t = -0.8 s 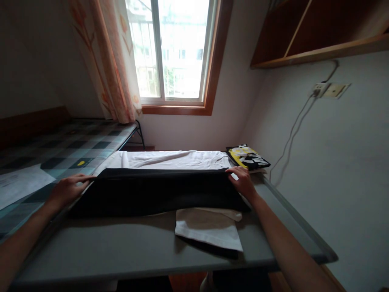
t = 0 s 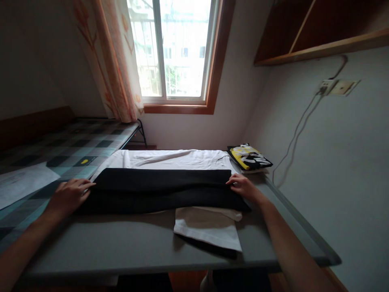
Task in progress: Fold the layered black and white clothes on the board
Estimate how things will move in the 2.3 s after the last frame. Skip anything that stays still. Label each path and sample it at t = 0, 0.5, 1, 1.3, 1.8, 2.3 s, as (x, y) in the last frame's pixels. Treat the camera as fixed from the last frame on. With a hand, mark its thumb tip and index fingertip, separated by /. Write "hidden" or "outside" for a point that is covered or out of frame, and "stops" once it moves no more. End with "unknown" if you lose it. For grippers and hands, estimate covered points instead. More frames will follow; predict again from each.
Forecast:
left hand: (89, 189)/(97, 185) (140, 192)/(146, 189) (195, 190)/(199, 188) (201, 188)/(199, 189) (197, 185)/(201, 184) (161, 187)/(167, 185)
right hand: (231, 187)/(226, 186) (230, 189)/(234, 191) (230, 192)/(232, 193) (230, 190)/(233, 191) (229, 188)/(233, 188) (231, 183)/(229, 182)

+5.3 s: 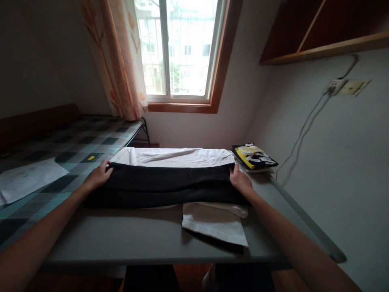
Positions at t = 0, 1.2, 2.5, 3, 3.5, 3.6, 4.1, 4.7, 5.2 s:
black Nike T-shirt: (170, 185) (177, 171) (174, 171) (175, 171) (178, 171) (182, 171) (190, 171) stops
right hand: (230, 169)/(232, 168) (214, 156)/(215, 151) (224, 163)/(223, 162) (223, 164)/(223, 163) stops

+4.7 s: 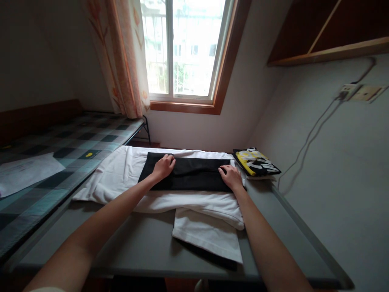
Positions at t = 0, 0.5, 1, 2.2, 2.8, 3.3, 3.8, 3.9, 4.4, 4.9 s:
left hand: (174, 161)/(173, 161) (171, 164)/(167, 156) (176, 168)/(168, 168) (166, 156)/(163, 152) (169, 161)/(165, 153) (174, 162)/(171, 158) (176, 170)/(175, 165) (175, 170)/(175, 166) (179, 168)/(181, 162) (177, 169)/(181, 161)
right hand: (220, 169)/(220, 167) (219, 169)/(219, 168) (220, 169)/(220, 168) (220, 170)/(220, 168) (220, 170)/(220, 168) (220, 170)/(220, 167) (220, 170)/(220, 168) (220, 170)/(220, 168) (209, 171)/(208, 163) (213, 169)/(213, 165)

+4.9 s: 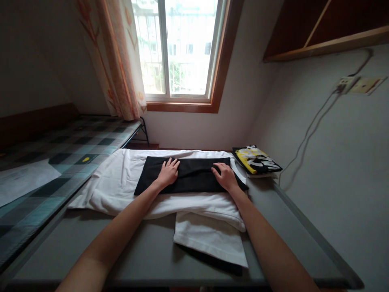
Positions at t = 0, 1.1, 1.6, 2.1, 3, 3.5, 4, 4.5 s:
black Nike T-shirt: (188, 175) (189, 175) (190, 175) (191, 175) (175, 177) stops
left hand: (176, 171)/(180, 162) (178, 170)/(181, 163) (197, 183)/(201, 169) (198, 184)/(202, 174) (187, 171)/(188, 160) (179, 162)/(179, 156) (191, 174)/(189, 164) (193, 175)/(189, 164)
right hand: (213, 169)/(213, 165) (226, 169)/(231, 171) (223, 167)/(227, 171) (225, 159)/(227, 160) (190, 166)/(190, 161) (187, 174)/(189, 164) (199, 167)/(201, 163) (200, 168)/(204, 171)

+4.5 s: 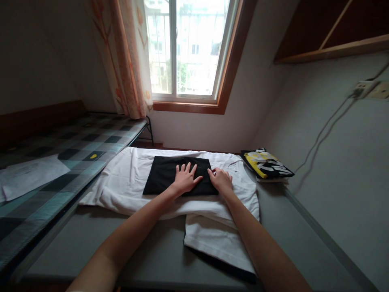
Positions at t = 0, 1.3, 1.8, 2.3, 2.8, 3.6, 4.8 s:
black Nike T-shirt: (181, 176) (188, 176) (189, 176) (189, 176) (189, 176) stops
left hand: (202, 177)/(197, 166) (205, 180)/(202, 169) (195, 173)/(194, 163) (196, 173)/(196, 165) (192, 168)/(192, 164) (197, 175)/(199, 170) (190, 161)/(183, 153)
right hand: (209, 169)/(211, 173) (214, 169)/(214, 163) (200, 176)/(201, 167) (211, 168)/(214, 165) (216, 168)/(217, 172) (213, 169)/(216, 170) (199, 177)/(197, 164)

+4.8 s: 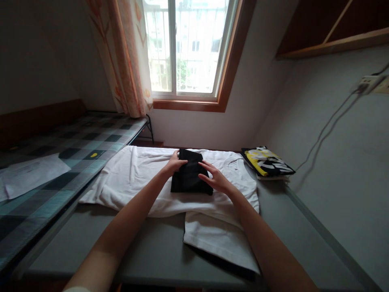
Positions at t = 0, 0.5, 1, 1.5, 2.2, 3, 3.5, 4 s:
black Nike T-shirt: (191, 172) (187, 172) (188, 173) (189, 173) (208, 174) stops
left hand: (190, 160)/(183, 151) (183, 162)/(181, 156) (183, 161)/(183, 157) (179, 158)/(179, 155) (194, 170)/(188, 156) (192, 167)/(196, 160) (203, 184)/(206, 169) (205, 184)/(212, 181)
right hand: (198, 175)/(197, 163) (191, 188)/(189, 172) (193, 178)/(191, 171) (197, 178)/(204, 180) (228, 163)/(230, 160) (204, 174)/(207, 165) (210, 172)/(215, 164) (221, 164)/(222, 163)

